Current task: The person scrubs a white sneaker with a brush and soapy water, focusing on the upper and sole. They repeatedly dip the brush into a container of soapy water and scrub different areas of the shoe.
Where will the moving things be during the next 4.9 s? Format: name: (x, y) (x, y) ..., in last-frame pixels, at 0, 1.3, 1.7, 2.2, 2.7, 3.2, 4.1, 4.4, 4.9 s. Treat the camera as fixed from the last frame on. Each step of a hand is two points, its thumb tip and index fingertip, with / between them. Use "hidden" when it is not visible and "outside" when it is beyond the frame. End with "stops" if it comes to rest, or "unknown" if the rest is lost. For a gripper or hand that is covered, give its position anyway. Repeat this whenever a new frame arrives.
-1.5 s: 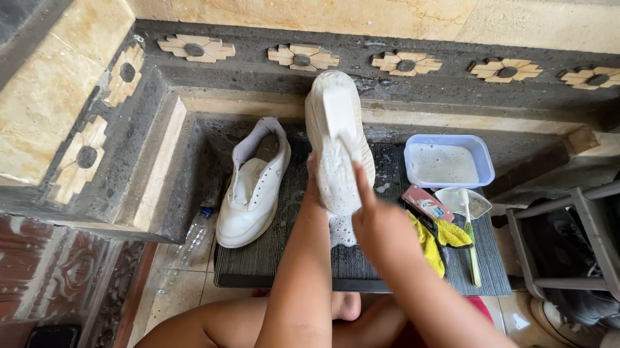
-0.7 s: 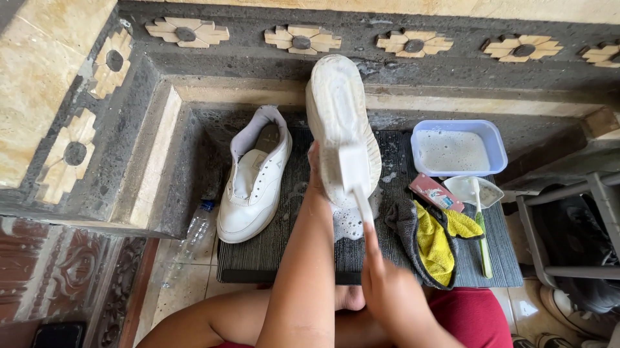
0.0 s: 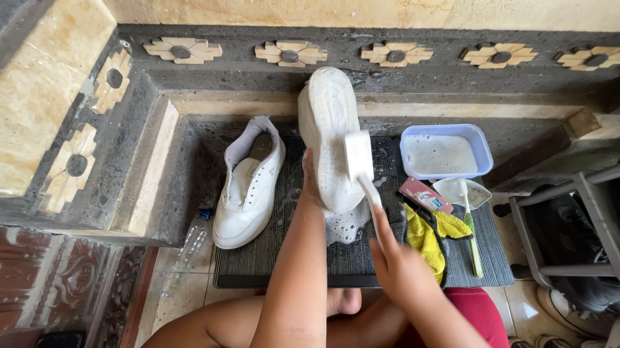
white sneaker: (332, 139) (307, 115) (302, 108) (300, 123) (300, 123) (300, 123) (300, 123) (327, 124) (328, 120)
white long-handled scrub brush: (368, 186) (418, 214) (442, 208) (436, 187) (472, 195) (432, 193) (438, 142) (397, 189) (387, 180)
left hand: (292, 152)/(332, 147) (337, 152)/(287, 136) (330, 142)/(282, 144) (405, 176)/(387, 157) (389, 167)/(375, 156) (394, 163)/(384, 151) (357, 199)/(318, 186) (348, 192)/(304, 165) (349, 183)/(309, 161)
right hand: (371, 248)/(377, 207) (414, 285)/(433, 245) (430, 273)/(454, 237) (438, 240)/(445, 206) (476, 228)/(475, 204) (453, 232)/(443, 208) (456, 207)/(439, 170) (414, 236)/(404, 207) (384, 229)/(379, 206)

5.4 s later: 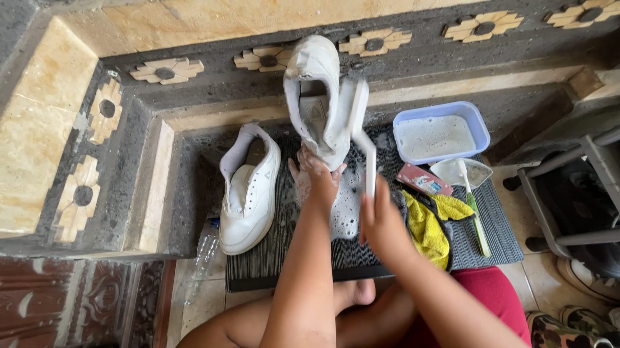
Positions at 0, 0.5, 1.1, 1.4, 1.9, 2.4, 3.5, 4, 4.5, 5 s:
white sneaker: (318, 104) (319, 104) (322, 102) (325, 101) (324, 102) (326, 107) (326, 100) (322, 102) (328, 103) (331, 106)
white long-handled scrub brush: (364, 141) (368, 140) (352, 203) (367, 159) (372, 142) (370, 156) (361, 187) (353, 200) (370, 203) (375, 121)
left hand: (344, 168)/(306, 147) (346, 166)/(308, 147) (338, 159)/(305, 145) (347, 173)/(314, 147) (350, 172)/(306, 148) (344, 174)/(304, 146) (349, 165)/(310, 142) (322, 168)/(287, 150) (323, 155)/(291, 148) (298, 155)/(317, 150)
right hand: (361, 198)/(363, 183) (369, 193)/(360, 180) (355, 243)/(342, 238) (364, 202)/(353, 200) (366, 190)/(356, 188) (366, 198)/(355, 194) (362, 231)/(356, 225) (389, 229)/(383, 211) (406, 231)/(401, 212) (406, 182)/(411, 175)

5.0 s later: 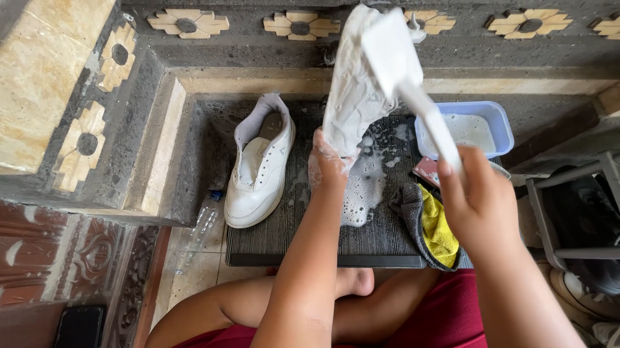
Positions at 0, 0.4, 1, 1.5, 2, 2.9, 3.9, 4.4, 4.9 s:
white sneaker: (362, 85) (365, 82) (373, 92) (358, 96) (345, 101) (346, 103) (347, 101) (352, 95) (352, 100)
white long-handled scrub brush: (419, 102) (351, 162) (365, 196) (492, 123) (416, 63) (390, 43) (420, 110) (406, 166) (440, 201)
left hand: (321, 132)/(339, 129) (321, 125)/(318, 123) (356, 152)/(326, 137) (356, 164)/(311, 136) (347, 163)/(328, 133) (348, 165)/(329, 135) (351, 166)/(320, 138) (356, 154)/(324, 141) (349, 169)/(325, 149)
right hand: (444, 166)/(447, 161) (398, 197)/(403, 180) (396, 232)/(400, 217) (479, 187)/(491, 164) (474, 110)/(474, 78) (474, 58)/(459, 25) (430, 159)/(432, 148) (406, 200)/(393, 189) (432, 230)/(416, 215)

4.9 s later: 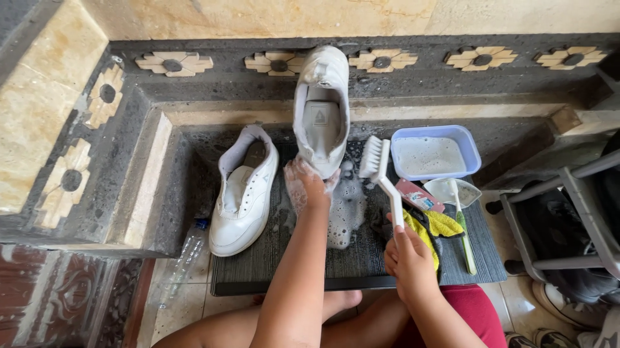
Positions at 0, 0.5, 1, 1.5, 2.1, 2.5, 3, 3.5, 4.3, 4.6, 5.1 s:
white sneaker: (322, 113) (393, 99) stops
white long-handled scrub brush: (388, 188) (444, 182) (467, 171) (452, 158) (533, 173) stops
left hand: (329, 180)/(306, 163) (336, 175)/(285, 170) (393, 179)/(381, 157) (397, 188)/(393, 178) (394, 211)/(367, 187) (383, 201)/(362, 180) (399, 169)/(377, 153) (396, 186)/(384, 169) (377, 162)/(368, 153) (377, 150)/(370, 144) (362, 165)/(356, 159)
right hand: (399, 225)/(385, 214) (437, 232)/(424, 207) (446, 224)/(440, 203) (427, 210)/(443, 185) (451, 232)/(449, 215) (436, 245)/(425, 233) (496, 241)/(479, 231) (415, 276)/(383, 281) (559, 193)/(521, 199) (584, 213)/(545, 218) (516, 218)/(489, 220)

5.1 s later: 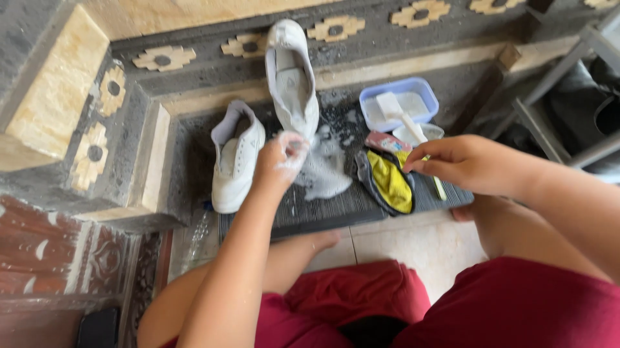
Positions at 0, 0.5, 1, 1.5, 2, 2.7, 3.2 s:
left hand: (306, 146)/(303, 142) (312, 166)/(310, 165) (315, 169)/(314, 165) (323, 170)/(325, 166) (336, 175)/(338, 170) (343, 177)/(343, 175) (351, 188)/(350, 183)
right hand: (419, 165)/(406, 172) (368, 167)/(360, 171) (380, 155)/(370, 161) (407, 127)/(405, 121) (408, 135)/(409, 137) (396, 178)/(412, 172) (388, 172)/(408, 164)

